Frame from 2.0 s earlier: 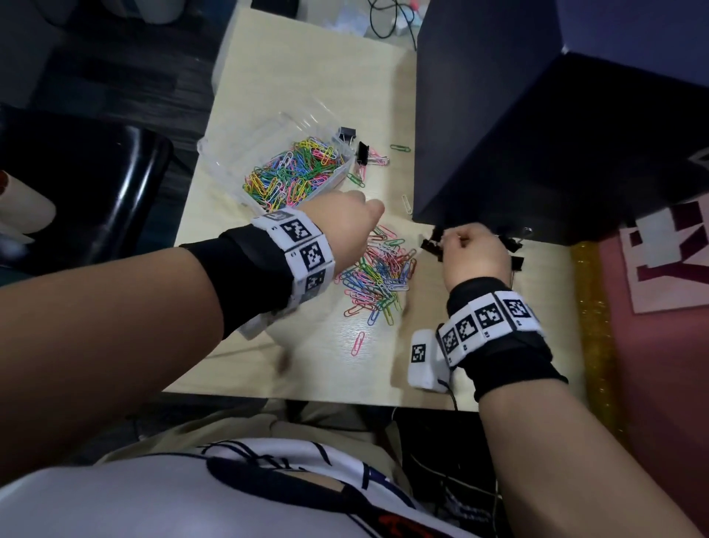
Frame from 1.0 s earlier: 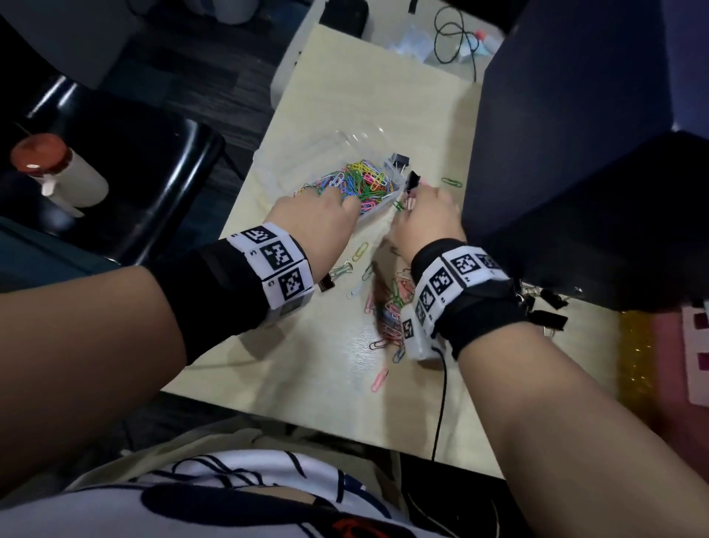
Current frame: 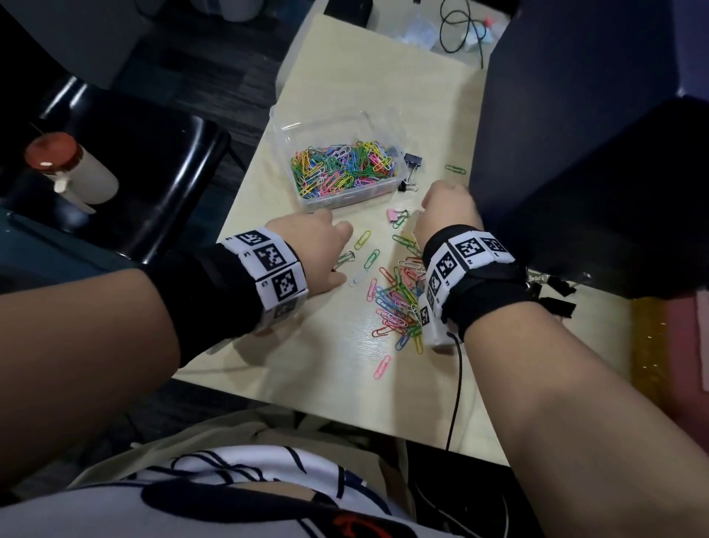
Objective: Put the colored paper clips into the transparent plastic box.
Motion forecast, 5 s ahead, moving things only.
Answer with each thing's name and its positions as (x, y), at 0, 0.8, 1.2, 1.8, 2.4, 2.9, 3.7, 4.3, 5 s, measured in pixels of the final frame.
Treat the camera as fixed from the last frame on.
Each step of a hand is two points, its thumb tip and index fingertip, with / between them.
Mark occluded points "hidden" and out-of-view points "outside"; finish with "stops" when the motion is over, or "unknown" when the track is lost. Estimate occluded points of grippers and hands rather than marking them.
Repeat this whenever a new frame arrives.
black binder clip: (341, 261) (341, 253) (340, 248) (352, 242) (326, 238) (347, 251) (469, 269) hidden hidden
pink binder clip: (393, 215) (393, 215) (393, 215) (393, 215) (391, 214) (402, 245) (486, 266) (546, 281) (546, 281)
left hand: (344, 268)/(331, 237) (363, 253)/(354, 228) (338, 254)/(331, 231) (353, 246)/(344, 228) (332, 239)/(317, 226) (349, 255)/(337, 238) (459, 281)/(475, 240) (395, 277)/(388, 247) (367, 250)/(370, 223)
right hand: (437, 207)/(432, 196) (470, 260)/(485, 249) (428, 179)/(439, 162) (402, 230)/(416, 211) (395, 214)/(391, 208) (396, 246)/(405, 241) (490, 265)/(485, 278) (452, 289)/(445, 262) (422, 247)/(405, 231)

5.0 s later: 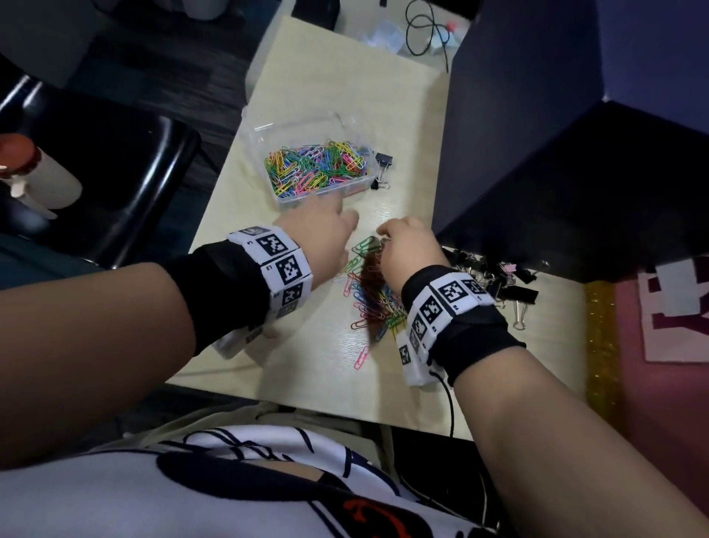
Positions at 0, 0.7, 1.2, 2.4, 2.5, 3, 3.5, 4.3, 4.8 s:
transparent plastic box: (310, 160) (290, 161) (353, 188) stops
bunch of colored paper clips: (373, 288) (373, 288) (375, 288) (366, 198) hidden hidden hidden hidden hidden
small bunch of colored paper clips: hidden hidden hidden (383, 283) (383, 283) (378, 303) (376, 302) (388, 216) hidden
left hand: (344, 247)/(345, 220) (269, 200)/(274, 194) (356, 247)/(350, 213) (350, 205)/(351, 179) (348, 215)/(354, 193) (345, 284)/(356, 268) (313, 334)/(349, 278) (342, 233)/(346, 230) (324, 264)/(330, 245)
right hand: (396, 242)/(379, 227) (376, 224)/(362, 198) (394, 308)/(418, 250) (380, 192)/(395, 168) (396, 203)/(400, 183) (390, 295)/(377, 275) (365, 319)/(386, 282) (390, 217)/(392, 214) (385, 257)/(398, 234)

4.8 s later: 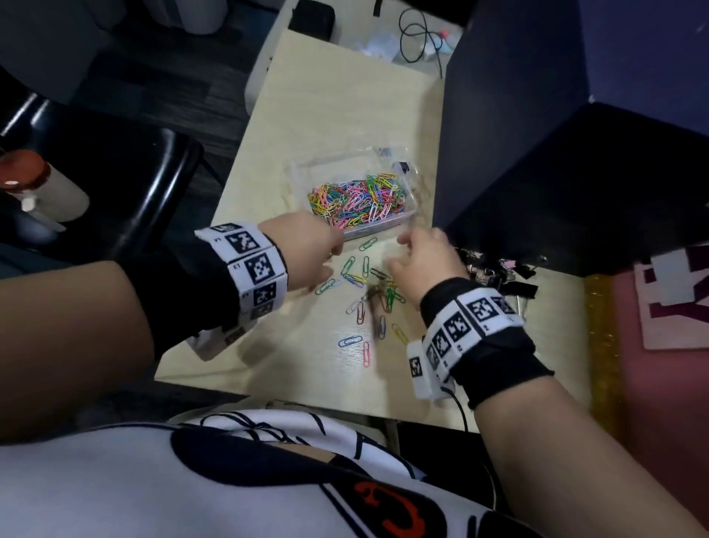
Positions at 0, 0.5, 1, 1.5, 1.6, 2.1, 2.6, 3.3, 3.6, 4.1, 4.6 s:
small bunch of colored paper clips: (363, 277) (363, 277) (363, 277) (363, 277) (363, 277) (371, 297) (368, 292) (385, 195) hidden hidden hidden
left hand: (330, 265)/(335, 247) (323, 266)/(326, 267) (342, 219)/(348, 213) (321, 272)/(333, 261) (326, 275)/(339, 265) (351, 279)/(384, 258) (344, 283)/(352, 277) (361, 203)/(367, 192) (330, 281)/(351, 262) (339, 279)/(336, 274) (353, 210)/(351, 201)
right hand: (389, 257)/(400, 234) (393, 294)/(377, 283) (391, 211)/(388, 201) (383, 341)/(415, 291) (379, 338)/(403, 297) (402, 310)/(394, 278) (365, 303)/(368, 279) (391, 200)/(384, 192) (353, 305)/(373, 258) (388, 281)/(371, 276) (381, 198)/(388, 179)

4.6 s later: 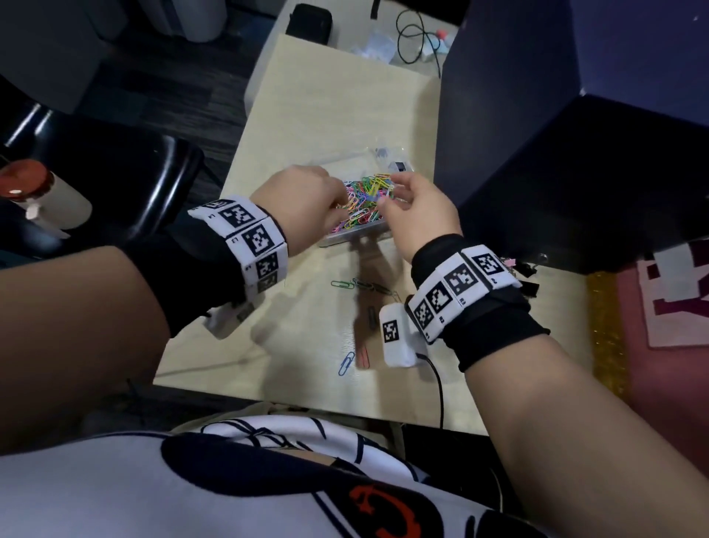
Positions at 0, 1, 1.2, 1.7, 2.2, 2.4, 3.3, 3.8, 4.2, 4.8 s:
few colored paper clips: (368, 304) (370, 311) (383, 298) (380, 288) (377, 210) hidden hidden hidden hidden hidden
pink paper clip: (364, 356) (364, 356) (364, 356) (364, 356) (364, 356) (364, 356) (364, 356) (364, 356) (364, 356) (364, 286)
left hand: (348, 210)/(346, 202) (352, 286)/(370, 276) (340, 279)/(346, 279) (332, 269)/(334, 270) (351, 217)/(352, 202) (353, 230)/(360, 216) (321, 287)/(323, 286) (336, 237)/(335, 234) (352, 244)/(359, 239) (319, 272)/(325, 269)
right hand: (377, 198)/(384, 179) (350, 329)/(386, 292) (375, 300)/(396, 272) (383, 288)/(382, 281) (376, 211)/(379, 198) (405, 252)/(410, 248) (375, 268)/(385, 261) (377, 228)/(374, 227) (365, 300)/(389, 297) (367, 278)/(384, 276)

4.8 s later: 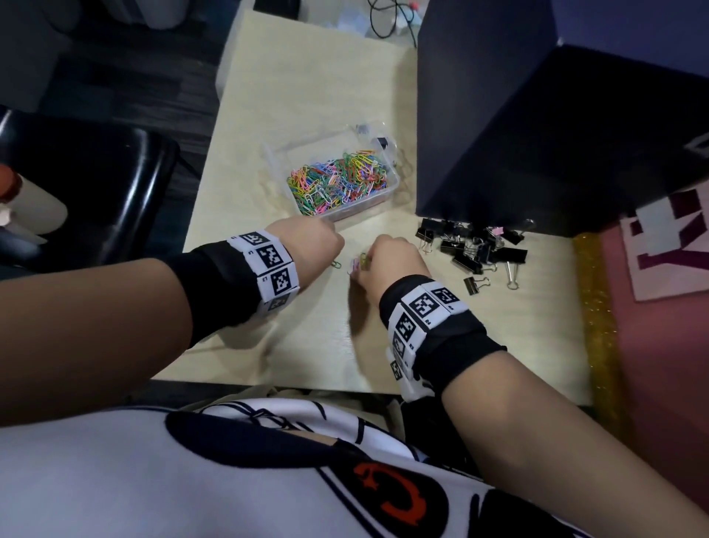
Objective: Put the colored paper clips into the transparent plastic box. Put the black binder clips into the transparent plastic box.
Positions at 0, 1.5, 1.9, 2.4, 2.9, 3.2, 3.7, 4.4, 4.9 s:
transparent plastic box: (332, 173) (333, 173) (329, 178) (279, 174) (284, 181) (307, 176) (308, 165) (337, 191) (338, 178)
black binder clip: (382, 142) (382, 142) (382, 142) (382, 142) (369, 138) (374, 159) (381, 173) (393, 195) (371, 201)
small black binder clip: hidden hidden hidden (382, 169) (382, 193) (382, 208) (382, 233) (389, 275) (389, 275)
left hand: (309, 255)/(315, 252) (303, 200)/(291, 186) (280, 191)/(273, 180) (295, 203)/(289, 195) (271, 197)/(262, 198) (271, 184)/(263, 179) (341, 205)/(329, 201) (277, 207)/(307, 213) (353, 241)/(366, 225)
right hand: (357, 257)/(375, 254) (336, 269)/(350, 275) (380, 189)/(379, 187) (364, 202)/(342, 197) (370, 174)/(376, 140) (389, 192)/(377, 164) (403, 239)/(376, 217) (388, 201)/(392, 185) (441, 244)/(468, 229)

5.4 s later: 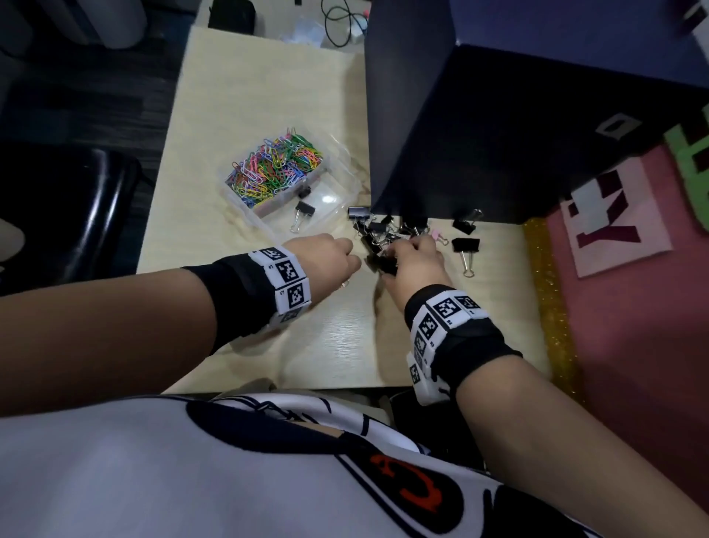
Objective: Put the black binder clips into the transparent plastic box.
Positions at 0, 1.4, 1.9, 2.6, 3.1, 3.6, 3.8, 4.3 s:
pink binder clip: (436, 236) (436, 236) (436, 236) (436, 236) (436, 236) (417, 255) (421, 252) hidden
black binder clip: hidden hidden hidden hidden (375, 270) (358, 268) (356, 266) (324, 200)
black binder clip: hidden hidden hidden hidden (416, 260) (395, 235) (385, 223) (357, 189)
black binder clip: hidden (419, 247) (375, 240) (345, 216) (322, 197) (322, 197) (322, 197) hidden
left hand: (330, 276)/(341, 266) (344, 259)/(360, 243) (333, 261)/(346, 250) (334, 225)/(346, 215) (341, 272)/(352, 256) (321, 272)/(331, 259) (328, 273)/(331, 257) (310, 211)/(309, 194)
right hand: (388, 271)/(392, 249) (411, 243)/(411, 239) (382, 223)/(378, 218) (375, 207)/(361, 196) (417, 261)/(463, 228) (415, 258)/(416, 252) (414, 253)/(417, 240) (345, 198)/(356, 173)

